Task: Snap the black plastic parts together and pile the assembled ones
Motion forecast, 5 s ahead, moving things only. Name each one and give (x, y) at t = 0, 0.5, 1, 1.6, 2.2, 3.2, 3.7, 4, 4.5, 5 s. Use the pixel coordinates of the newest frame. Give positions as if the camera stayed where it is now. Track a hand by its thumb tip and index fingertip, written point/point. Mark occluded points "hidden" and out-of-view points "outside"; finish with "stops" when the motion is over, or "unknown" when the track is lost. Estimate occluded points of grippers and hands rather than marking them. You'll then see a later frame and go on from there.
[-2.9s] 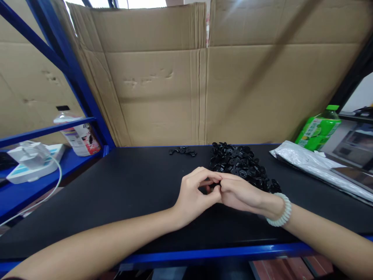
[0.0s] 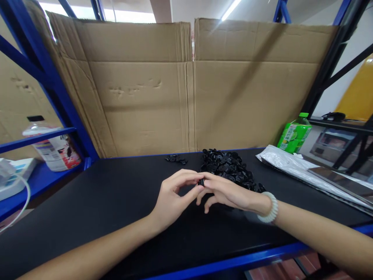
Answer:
small black plastic clip: (200, 182) (202, 189) (197, 175) hidden hidden hidden hidden hidden hidden hidden
small black plastic clip: hidden hidden hidden hidden (181, 169) (205, 191) (201, 199) (202, 200) (201, 190) (201, 181)
round black plastic base: hidden hidden hidden hidden hidden (207, 191) (207, 200) (207, 201) (205, 196) (204, 191)
left hand: (201, 187)/(205, 179) (204, 192)/(209, 186) (194, 173)/(195, 175) (186, 174)/(183, 161) (184, 171)/(188, 165) (206, 198)/(210, 187) (210, 208)/(213, 197) (208, 207)/(211, 198) (205, 197)/(210, 196) (200, 183)/(202, 185)
right hand: (203, 182)/(194, 182) (201, 195)/(192, 187) (204, 194)/(191, 178) (229, 163)/(222, 153) (221, 165)/(214, 163) (204, 200)/(193, 182) (203, 209)/(192, 194) (204, 211)/(194, 198) (204, 203)/(188, 182) (204, 198)/(191, 176)

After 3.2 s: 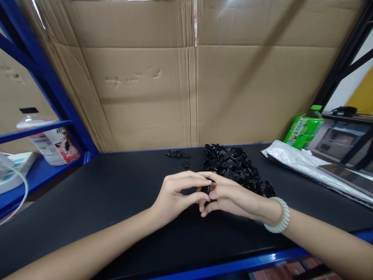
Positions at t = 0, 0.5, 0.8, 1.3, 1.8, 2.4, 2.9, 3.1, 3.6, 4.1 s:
small black plastic clip: (208, 189) (204, 198) (204, 199) (204, 188) (203, 178) (210, 160) hidden hidden hidden hidden
round black plastic base: (210, 189) (210, 199) (210, 200) (208, 194) (206, 189) (217, 167) hidden hidden hidden hidden
small black plastic clip: (186, 164) (186, 164) (186, 164) (186, 164) (186, 164) (183, 168) (182, 171) (180, 168) (194, 169) (202, 186)
left hand: (209, 197)/(214, 186) (214, 208)/(217, 196) (211, 206)/(214, 197) (208, 195)/(214, 194) (202, 181)/(204, 183) (192, 168)/(195, 164) (188, 174)/(186, 173) (186, 172)/(187, 169) (195, 174)/(198, 168) (206, 193)/(215, 181)
right hand: (207, 199)/(195, 179) (206, 208)/(194, 192) (207, 211)/(196, 196) (207, 202)/(190, 179) (207, 197)/(192, 173) (219, 172)/(213, 159) (228, 161)/(220, 156) (229, 159)/(221, 156) (208, 179)/(202, 174) (204, 192)/(194, 184)

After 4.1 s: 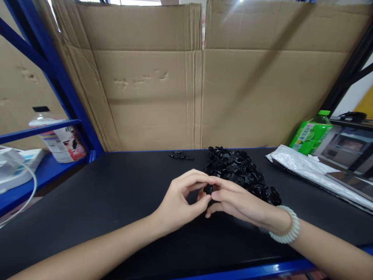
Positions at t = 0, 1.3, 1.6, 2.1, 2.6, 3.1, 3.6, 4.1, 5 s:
small black plastic clip: (208, 189) (209, 201) (211, 202) (209, 206) (216, 200) (222, 177) hidden hidden hidden
small black plastic clip: hidden hidden hidden hidden hidden hidden hidden (176, 165) (211, 186)
left hand: (212, 196)/(221, 185) (212, 205)/(221, 201) (212, 205)/(221, 202) (207, 211)/(216, 208) (215, 207)/(215, 212) (206, 193)/(217, 184) (187, 171)/(181, 156) (181, 166)/(181, 166) (212, 194)/(214, 183)
right hand: (209, 195)/(199, 187) (210, 210)/(202, 199) (212, 211)/(204, 201) (211, 216)/(200, 207) (211, 206)/(204, 202) (222, 171)/(219, 176) (241, 152)/(236, 152) (241, 153)/(236, 157) (210, 185)/(210, 193)

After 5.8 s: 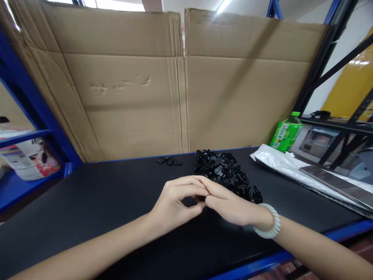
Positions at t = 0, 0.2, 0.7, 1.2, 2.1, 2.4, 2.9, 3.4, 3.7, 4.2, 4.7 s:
small black plastic clip: (201, 198) (200, 204) (195, 193) (191, 184) hidden hidden hidden hidden hidden hidden hidden
small black plastic clip: hidden hidden hidden hidden (182, 183) (177, 184) (197, 205) (198, 209) (196, 196) (187, 188) hidden
left hand: (204, 199)/(214, 198) (202, 210)/(209, 205) (200, 208)/(208, 204) (188, 184)/(190, 178) (184, 185)/(186, 182) (183, 188)/(185, 184) (196, 213)/(204, 200) (199, 214)/(209, 207) (195, 205)/(201, 206) (185, 186)/(182, 183) (168, 163)/(168, 156)
right hand: (207, 202)/(185, 188) (203, 211)/(187, 201) (199, 210)/(184, 191) (205, 200)/(191, 179) (210, 188)/(200, 186) (201, 200)/(196, 200) (199, 213)/(184, 193) (204, 214)/(181, 196) (199, 209)/(183, 191) (199, 208)/(185, 189) (217, 174)/(212, 164)

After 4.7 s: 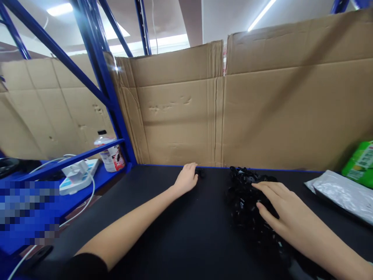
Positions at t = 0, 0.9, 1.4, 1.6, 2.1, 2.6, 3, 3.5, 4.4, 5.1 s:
small black plastic clip: hidden (199, 189) (230, 230) (231, 235) (228, 237) (232, 240) (236, 250) (237, 249) (227, 210) hidden
round black plastic base: hidden hidden (235, 233) (235, 239) (233, 239) (235, 242) (238, 251) (241, 250) (237, 222) hidden
small black plastic clip: hidden (204, 198) (204, 198) (204, 198) (204, 198) (204, 198) (204, 198) (204, 198) hidden (217, 204)
left hand: (202, 174)/(202, 167) (200, 188)/(203, 189) (232, 230)/(232, 222) (234, 235)/(239, 230) (232, 244)/(243, 235) (237, 253)/(242, 238) (241, 262)/(248, 247) (236, 257)/(234, 255) (221, 208)/(221, 206) (221, 211)/(223, 204)
right hand: (258, 201)/(251, 186) (249, 213)/(241, 212) (234, 240)/(224, 219) (234, 245)/(229, 227) (230, 243)/(231, 242) (236, 253)/(229, 235) (238, 266)/(221, 234) (240, 270)/(217, 235) (238, 230)/(226, 211) (240, 214)/(233, 199)

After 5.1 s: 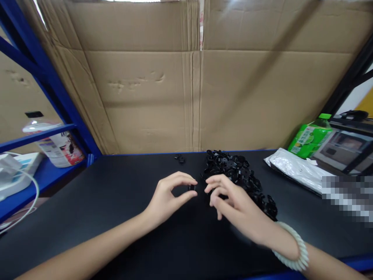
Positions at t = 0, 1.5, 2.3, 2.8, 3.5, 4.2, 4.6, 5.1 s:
pile of black plastic parts: (236, 176) (236, 176) (236, 176) (235, 186) stops
small black plastic clip: hidden hidden hidden hidden (181, 163) (209, 208) (202, 215) (203, 220)
round black plastic base: hidden hidden hidden hidden hidden (210, 208) (205, 216) (207, 220)
left hand: (196, 193)/(198, 186) (195, 189)/(195, 182) (208, 222)/(201, 168) (213, 195)/(206, 155) (189, 163)/(188, 162) (202, 221)/(214, 214) (205, 223)/(207, 212) (204, 227)/(211, 216)
right hand: (213, 193)/(207, 181) (209, 207)/(198, 185) (262, 215)/(265, 170) (248, 219)/(252, 175) (192, 236)/(200, 256) (200, 221)/(198, 216) (205, 209)/(202, 222) (207, 231)/(200, 222)

